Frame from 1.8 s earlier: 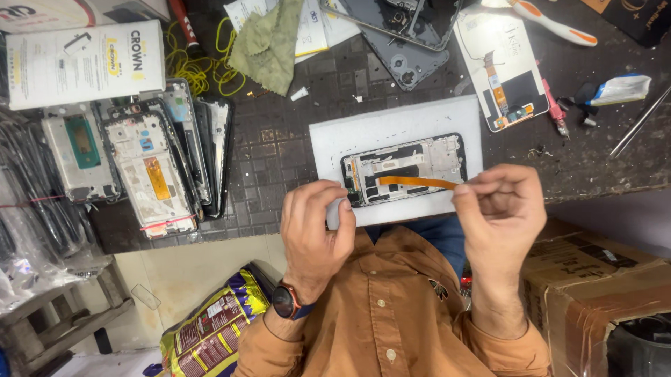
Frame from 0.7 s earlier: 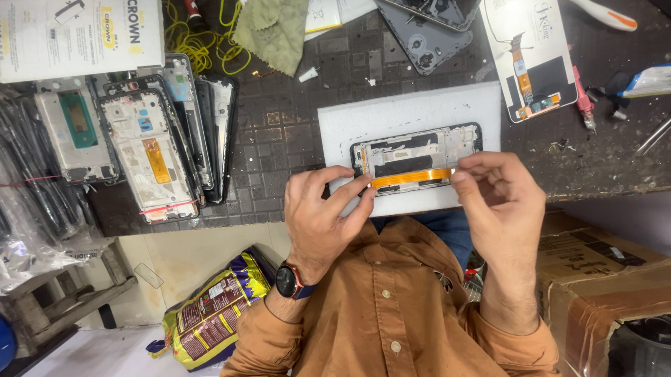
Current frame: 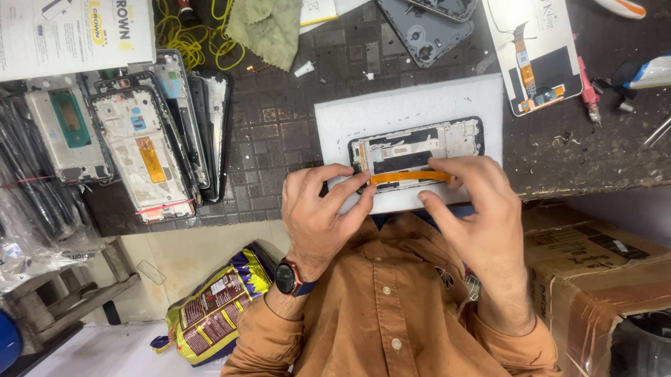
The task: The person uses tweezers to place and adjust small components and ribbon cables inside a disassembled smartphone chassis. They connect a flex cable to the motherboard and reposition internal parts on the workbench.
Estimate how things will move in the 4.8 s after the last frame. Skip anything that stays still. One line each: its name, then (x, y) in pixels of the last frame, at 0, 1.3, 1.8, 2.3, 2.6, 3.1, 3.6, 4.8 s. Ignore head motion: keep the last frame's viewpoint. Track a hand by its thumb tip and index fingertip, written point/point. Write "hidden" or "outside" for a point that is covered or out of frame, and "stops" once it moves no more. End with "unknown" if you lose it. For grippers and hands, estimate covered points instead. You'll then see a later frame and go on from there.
orange flex ribbon cable: (411, 176) (453, 163) (489, 95) (433, 66) stops
thin black antenna wire: (496, 25) (496, 25) (496, 25) hidden hidden hidden outside (399, 211)
left hand: (369, 187)/(363, 175) (350, 193)/(341, 181) (348, 188)/(343, 183) (356, 190)/(346, 183) (357, 191)/(344, 184) (353, 190)/(341, 183) (346, 190)/(334, 181) (347, 190)/(365, 175)
right hand: (429, 192)/(440, 163) (465, 170)/(469, 160) (495, 111)/(505, 103) (502, 30)/(515, 15) (496, 23)/(505, 26) (530, 14)/(531, 11) (620, 64)/(606, 53) (418, 217)/(427, 215)

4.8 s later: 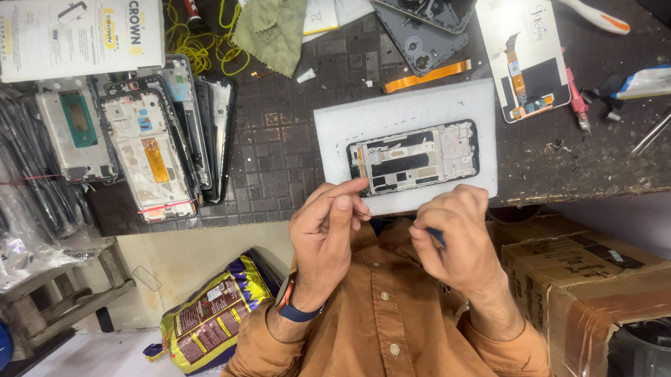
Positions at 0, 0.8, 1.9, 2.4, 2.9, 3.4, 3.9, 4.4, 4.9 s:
thin black antenna wire: (396, 216) (426, 218) (417, 223) (401, 219) (391, 214) (418, 161) stops
left hand: (346, 195)/(364, 181) (370, 211)/(366, 180) (403, 229)/(396, 219) (388, 225)/(383, 223) (369, 216)/(369, 211) (351, 185)/(345, 166) (348, 187)/(349, 172) (343, 190)/(346, 176) (342, 195)/(356, 172)
right hand: (415, 222)/(423, 220) (451, 217)/(481, 200) (413, 227)/(437, 216) (401, 228)/(408, 216) (392, 214)/(396, 207) (381, 178)/(380, 166) (379, 176)/(370, 168) (374, 176)/(368, 166) (374, 175)/(370, 165)

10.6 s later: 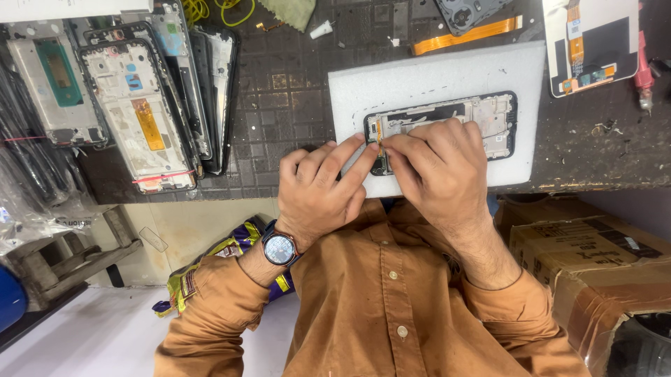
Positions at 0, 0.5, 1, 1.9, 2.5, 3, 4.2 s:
thin black antenna wire: (451, 136) (451, 135) (452, 136) (451, 137) (449, 138) (448, 141) (441, 151)

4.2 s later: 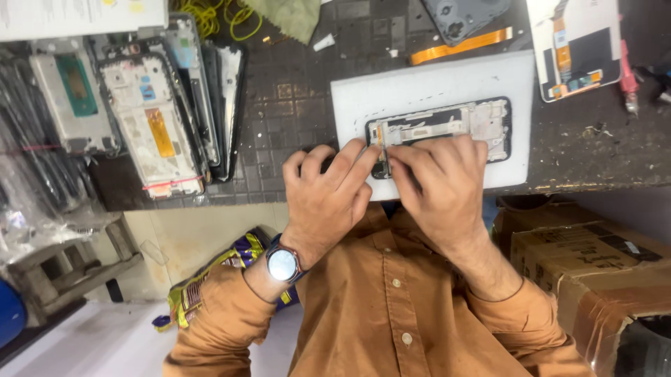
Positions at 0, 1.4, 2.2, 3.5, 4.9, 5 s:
thin black antenna wire: (445, 152) (431, 166) (428, 167) (426, 172) stops
left hand: (361, 174)/(376, 144) (361, 174)/(376, 147) (366, 178)/(379, 154) (367, 182)/(377, 155) (370, 181)/(385, 165) (370, 180)/(386, 165)
right hand: (392, 160)/(395, 148) (387, 174)/(390, 167) (397, 175)/(395, 166) (401, 175)/(396, 165) (406, 174)/(406, 167) (406, 174)/(407, 167)

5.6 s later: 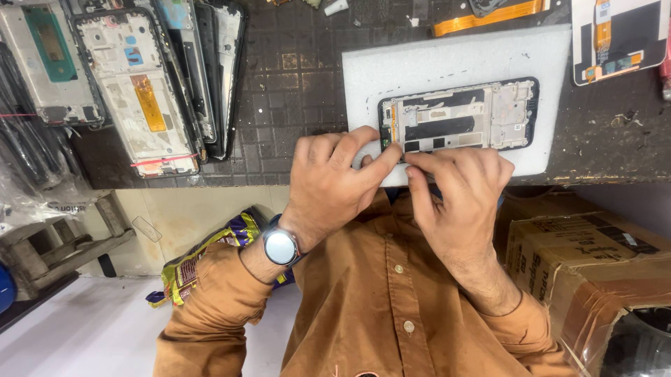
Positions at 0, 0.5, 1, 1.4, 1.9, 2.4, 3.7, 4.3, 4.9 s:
thin black antenna wire: (438, 164) (425, 164) (425, 163) (425, 164) (424, 164) (425, 163) (437, 157) (455, 155) (487, 139)
left hand: (376, 157)/(397, 146) (385, 165)/(397, 150) (385, 165)/(396, 149) (385, 164)/(396, 148) (394, 166)/(394, 148) (393, 163)/(389, 154) (401, 166)/(393, 158) (403, 163)/(393, 157) (405, 159)/(397, 151)
right hand: (409, 168)/(413, 159) (404, 181)/(406, 172) (411, 181)/(412, 170) (412, 181)/(412, 172) (406, 182)/(408, 174) (412, 179)/(413, 171) (434, 160)/(454, 152) (461, 155)/(483, 153) (542, 138)/(564, 139)

